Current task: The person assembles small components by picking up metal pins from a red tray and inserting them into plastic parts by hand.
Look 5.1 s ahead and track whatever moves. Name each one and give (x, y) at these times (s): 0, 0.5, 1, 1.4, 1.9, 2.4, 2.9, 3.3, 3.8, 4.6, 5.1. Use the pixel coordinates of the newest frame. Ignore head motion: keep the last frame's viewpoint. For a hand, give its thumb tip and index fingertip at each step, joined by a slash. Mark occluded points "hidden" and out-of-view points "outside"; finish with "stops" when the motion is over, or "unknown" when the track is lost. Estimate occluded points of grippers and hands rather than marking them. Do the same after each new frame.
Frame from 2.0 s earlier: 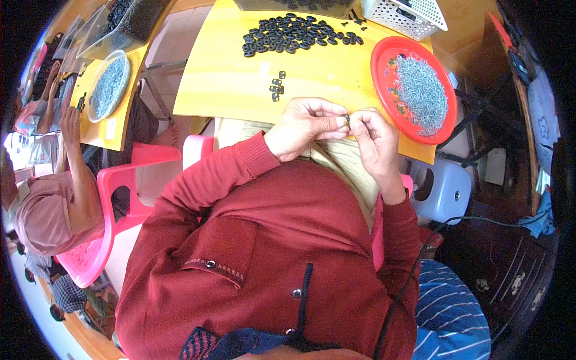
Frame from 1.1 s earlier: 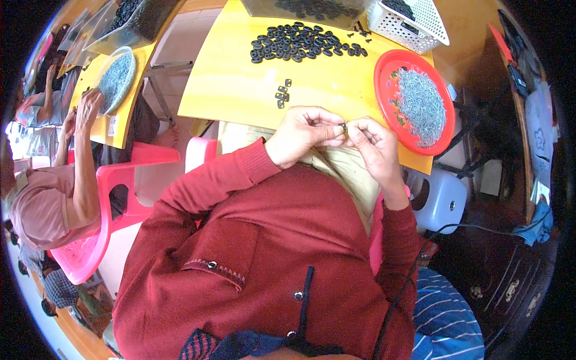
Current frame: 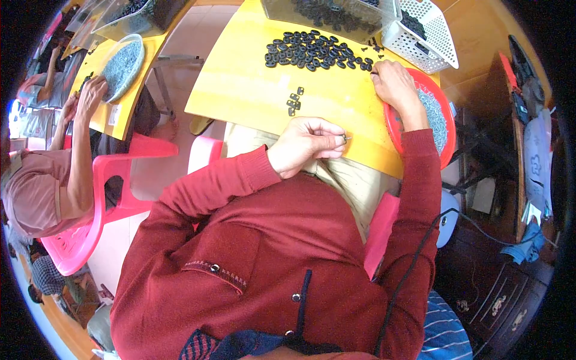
small dark metal plate: (345, 139) (344, 138) (343, 138) (343, 138) (343, 136) (342, 135) (342, 134) (341, 132) (339, 130) stops
thin metal pin: (349, 139) (349, 138) (348, 138) (348, 138) (347, 135) (347, 133) (347, 133) (346, 131) (344, 129) stops
black oval plastic part: (377, 68) (377, 68) (344, 84) (344, 92) (356, 105) (356, 108) (355, 109) (355, 108) (353, 107) (343, 112) (349, 116)
left hand: (339, 139)/(343, 134) (338, 139)/(342, 133) (337, 137)/(341, 132) (338, 137)/(340, 132) (336, 135)/(339, 129) (335, 133)/(338, 128) (334, 133)/(338, 127) (334, 131)/(337, 125) (331, 129)/(336, 124) stops
right hand: (376, 74)/(380, 74) (369, 86)/(369, 81) (349, 89)/(348, 81) (347, 96)/(348, 89) (352, 112)/(354, 100) (350, 115)/(352, 103) (348, 116)/(349, 105) (349, 115)/(349, 103) (352, 112)/(349, 104) (350, 118)/(346, 109) (358, 121)/(354, 114)

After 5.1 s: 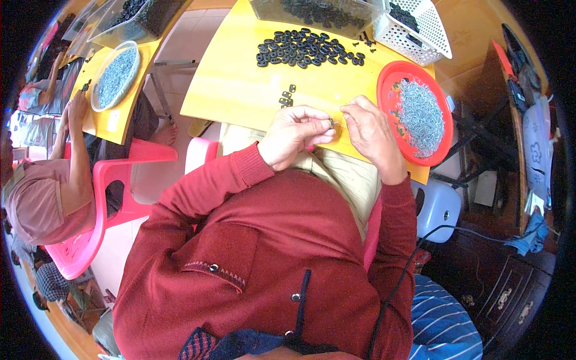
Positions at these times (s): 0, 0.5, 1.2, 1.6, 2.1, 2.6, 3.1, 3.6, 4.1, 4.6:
right hand: (352, 116)/(347, 109) (348, 119)/(347, 110) (346, 120)/(342, 107) (343, 126)/(339, 110) (345, 126)/(339, 110) (345, 126)/(339, 112) (344, 129)/(337, 115) stops

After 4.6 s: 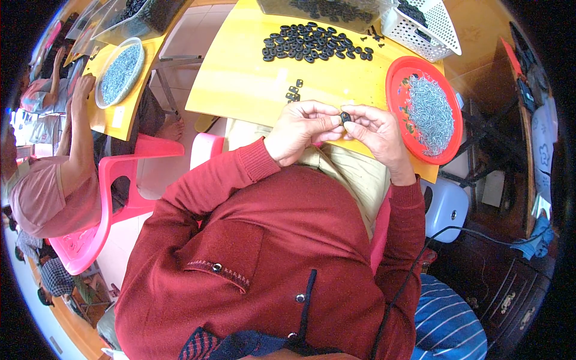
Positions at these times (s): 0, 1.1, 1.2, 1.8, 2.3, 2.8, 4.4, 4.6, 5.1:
small dark metal plate: (299, 83) (299, 83) (299, 83) (299, 83) (299, 83) (299, 83) (313, 95) (318, 107) (330, 138)
left hand: (333, 118)/(337, 113) (334, 119)/(337, 114) (334, 119)/(336, 115) (333, 116)/(336, 113) (334, 116)/(334, 114) (336, 117)/(339, 118) (350, 166)/(349, 166) (342, 157)/(341, 157) (326, 134)/(327, 134)
right hand: (350, 125)/(342, 110) (347, 127)/(341, 113) (347, 126)/(341, 114) (346, 124)/(342, 110) (340, 127)/(337, 112) (350, 124)/(349, 114) (325, 104)/(320, 93) (337, 140)/(336, 124) (336, 148)/(337, 141)

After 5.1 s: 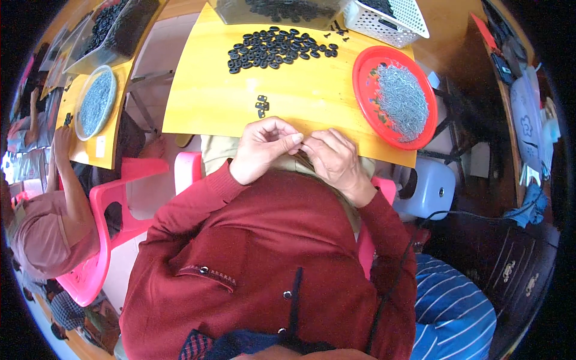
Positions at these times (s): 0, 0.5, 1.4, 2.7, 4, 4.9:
right hand: (310, 149)/(310, 142) (304, 145)/(308, 136) (306, 146)/(314, 133) (389, 117)/(386, 115) (388, 119)/(385, 117) (390, 118)/(389, 113)

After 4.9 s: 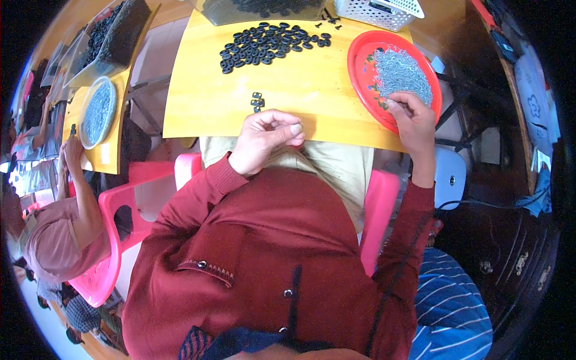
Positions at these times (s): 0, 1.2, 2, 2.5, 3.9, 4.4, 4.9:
thin metal pin: (385, 100) (305, 127) (306, 128) (307, 131) hidden (305, 127) (299, 121)
right hand: (391, 104)/(389, 99) (309, 128)/(307, 126) (312, 129)/(308, 126) (310, 131)/(307, 131) (310, 129)/(307, 133) (310, 125)/(306, 130) (320, 59)/(317, 42)

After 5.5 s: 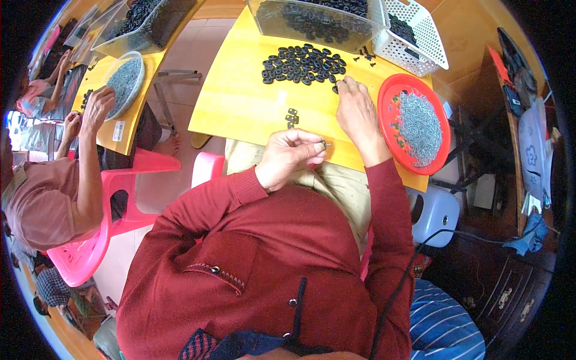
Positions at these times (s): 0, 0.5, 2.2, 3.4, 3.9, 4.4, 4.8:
black oval plastic part: hidden (343, 97) (346, 118) (345, 127) (347, 123) stops
right hand: (348, 97)/(344, 86) (346, 101)/(346, 92) (346, 123)/(346, 114) (344, 134)/(344, 122) (351, 122)/(347, 120) (347, 127)/(346, 114) (345, 128)/(344, 116)

